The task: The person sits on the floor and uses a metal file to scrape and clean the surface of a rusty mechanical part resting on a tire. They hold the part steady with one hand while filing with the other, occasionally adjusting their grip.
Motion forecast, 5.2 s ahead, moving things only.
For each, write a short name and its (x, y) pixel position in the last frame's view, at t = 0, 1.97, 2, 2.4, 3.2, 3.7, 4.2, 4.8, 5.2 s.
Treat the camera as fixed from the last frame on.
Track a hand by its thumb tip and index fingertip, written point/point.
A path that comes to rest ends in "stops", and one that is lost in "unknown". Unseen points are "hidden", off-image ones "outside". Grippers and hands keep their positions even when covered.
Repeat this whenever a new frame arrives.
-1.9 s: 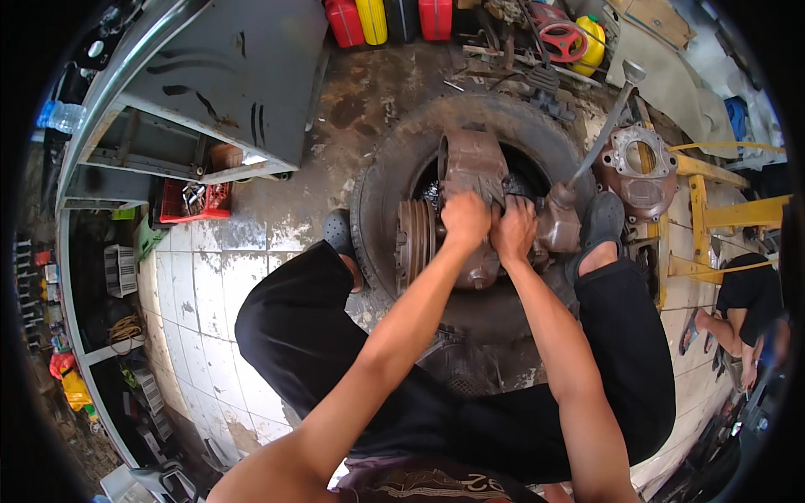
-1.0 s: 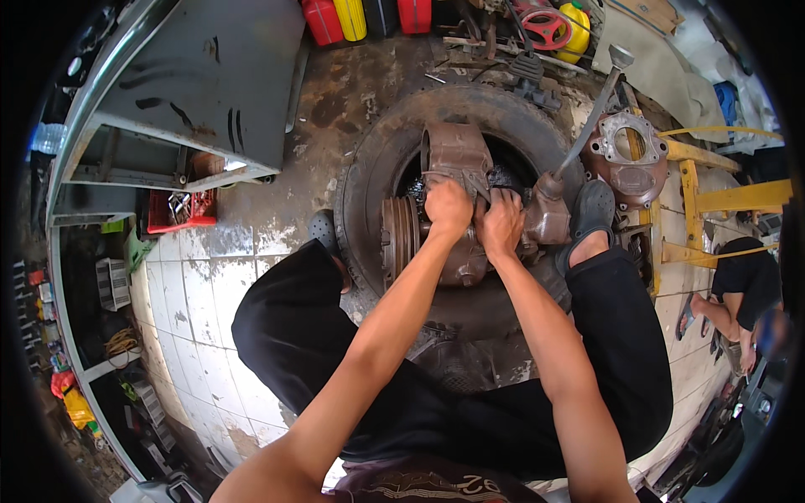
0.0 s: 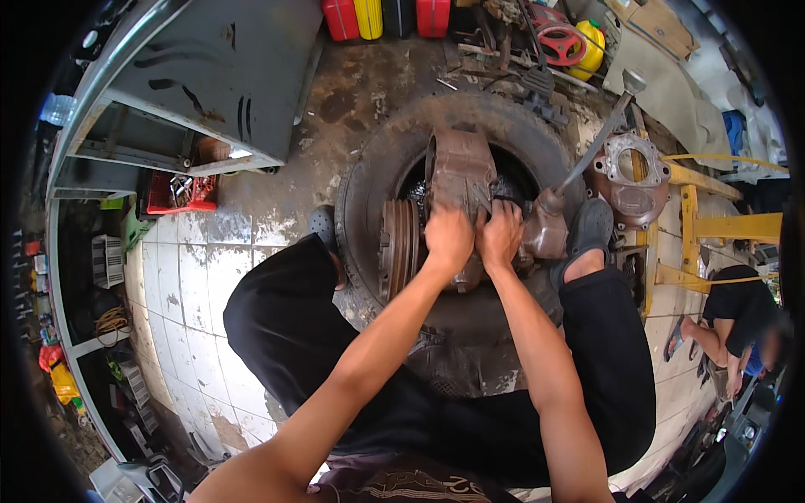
left hand: (465, 214)/(451, 214) (458, 205)/(425, 189) (459, 206)/(427, 189) (453, 207)/(443, 204) (455, 206)/(449, 211) (454, 207)/(448, 212) (476, 207)/(435, 183) (466, 200)/(437, 184) (466, 212)/(431, 190)

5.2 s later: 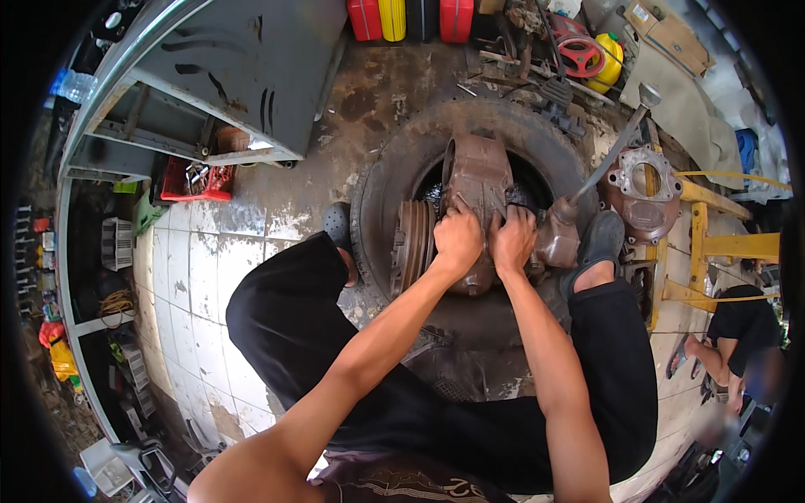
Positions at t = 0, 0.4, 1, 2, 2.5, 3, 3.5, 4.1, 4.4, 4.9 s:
sandpaper sheet: (477, 200) (475, 188) (529, 204) (481, 161) (478, 162) (487, 184) (430, 163) (449, 177) (499, 199) (429, 166)
metal hand tool: hidden hidden hidden (355, 223) (363, 219) hidden hidden hidden hidden (464, 238)
left hand: (481, 216)/(448, 193) (474, 210)/(461, 205) (377, 209)/(367, 209) (383, 245)/(385, 237) (389, 239)/(391, 231) (397, 211)/(394, 206) (422, 160)/(426, 156) (434, 162)/(458, 164) (447, 164)/(450, 158) (458, 173)/(464, 170)
right hand: (497, 213)/(506, 211) (496, 212)/(505, 209) (521, 195)/(531, 195) (464, 167)/(479, 165) (463, 170)/(480, 169) (476, 185)/(494, 188) (485, 162)/(487, 176) (459, 189)/(479, 208) (486, 191)/(499, 191) (438, 194)/(425, 170)

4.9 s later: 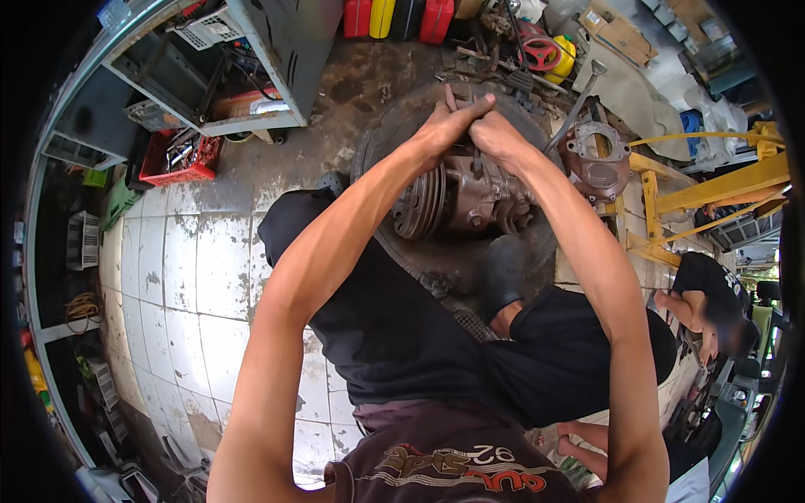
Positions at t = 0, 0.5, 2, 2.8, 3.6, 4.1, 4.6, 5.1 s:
sandpaper sheet: (453, 103) (424, 121) (454, 149) (451, 156) (456, 157) (454, 155) (456, 153) (464, 155)
metal hand tool: (477, 161) (422, 139) (384, 186) (378, 186) (400, 189) (394, 166) (379, 170) (393, 164)
left hand: (486, 97)/(475, 110) (402, 113)/(431, 114) (419, 200)/(422, 194) (428, 165)/(410, 157) (422, 160)/(403, 163) (425, 172)/(423, 170) (418, 182)/(416, 175) (422, 181)/(423, 172)
right hand: (459, 124)/(443, 112) (433, 143)/(427, 143) (475, 166)/(455, 167) (471, 174)/(457, 173) (458, 201)/(455, 176) (464, 203)/(453, 175) (461, 203)/(451, 172) (478, 170)/(459, 160)

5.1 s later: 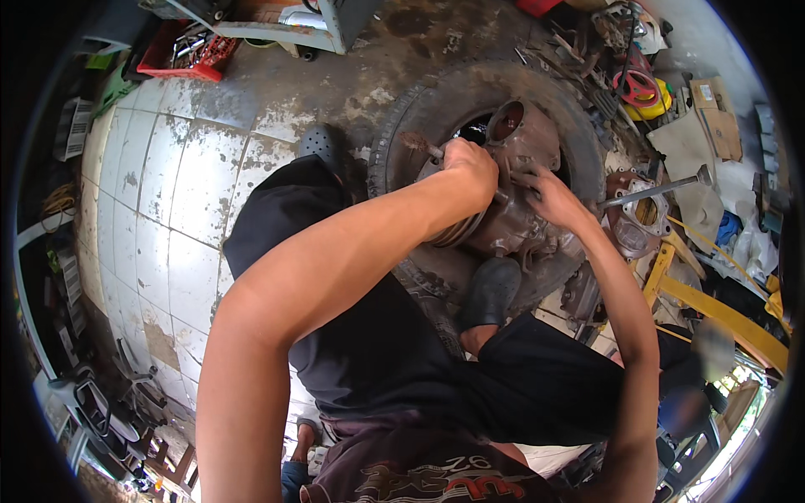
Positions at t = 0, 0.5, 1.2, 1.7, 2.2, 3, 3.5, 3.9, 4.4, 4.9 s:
sandpaper sheet: (521, 171) (528, 157) (536, 166) (536, 156) (520, 169) (508, 179) (516, 191) (518, 194) (509, 189) (504, 189)
metal hand tool: (438, 152) (464, 143) (508, 131) (509, 118) (411, 147) (414, 146) (430, 143) (421, 140) (414, 143) (410, 151)
left hand: (464, 189)/(469, 175) (503, 150)/(484, 144) (523, 151)/(515, 150) (531, 134)/(521, 149) (457, 173)/(457, 163) (456, 172)/(457, 165) (466, 173)/(467, 165) (462, 171)/(465, 163) (451, 175)/(454, 165) (451, 176)/(453, 169)
right hand: (527, 196)/(512, 174) (546, 159)/(536, 148) (541, 180)/(544, 162) (530, 191)/(534, 164) (530, 186)/(512, 166) (515, 213)/(504, 182) (508, 214)/(506, 185) (519, 218)/(517, 185) (493, 195)/(503, 179) (493, 189)/(500, 180)

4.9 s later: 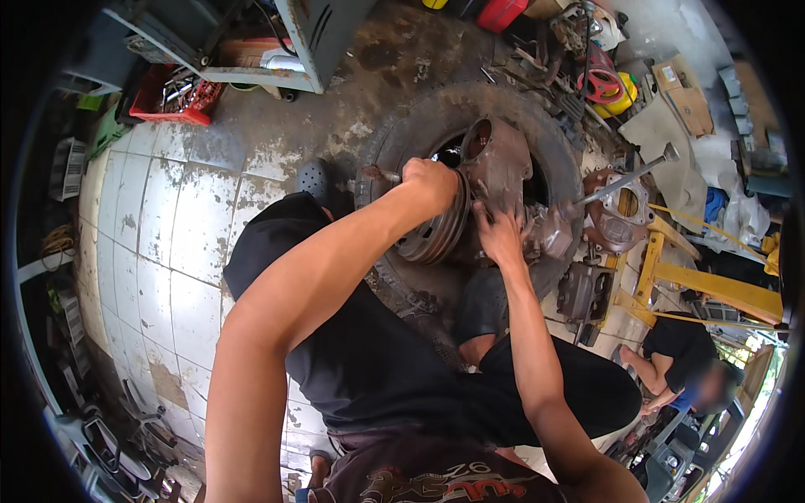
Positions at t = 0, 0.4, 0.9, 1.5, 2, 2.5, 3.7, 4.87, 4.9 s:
metal hand tool: (394, 177) (401, 169) (397, 171) (397, 171) (397, 170) (403, 161) (401, 170) (409, 174) (409, 174)

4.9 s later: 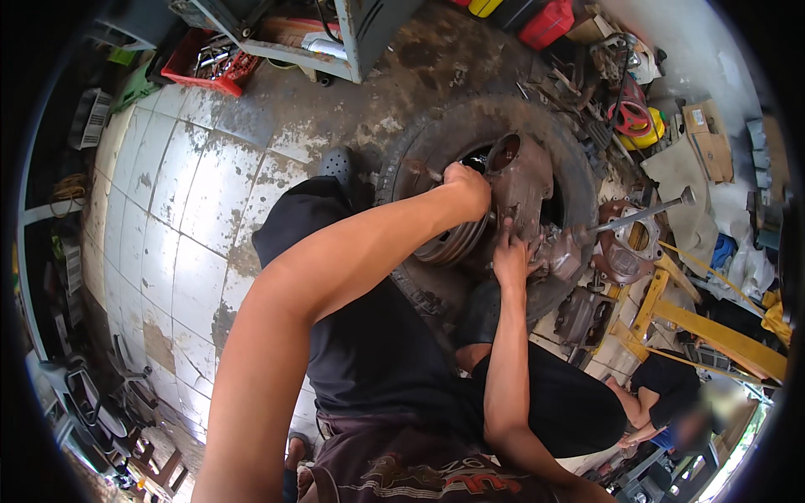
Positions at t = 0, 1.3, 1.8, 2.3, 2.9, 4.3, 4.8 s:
metal hand tool: (435, 176) (440, 170) (436, 173) (427, 171) (430, 169) (425, 168) (421, 165)

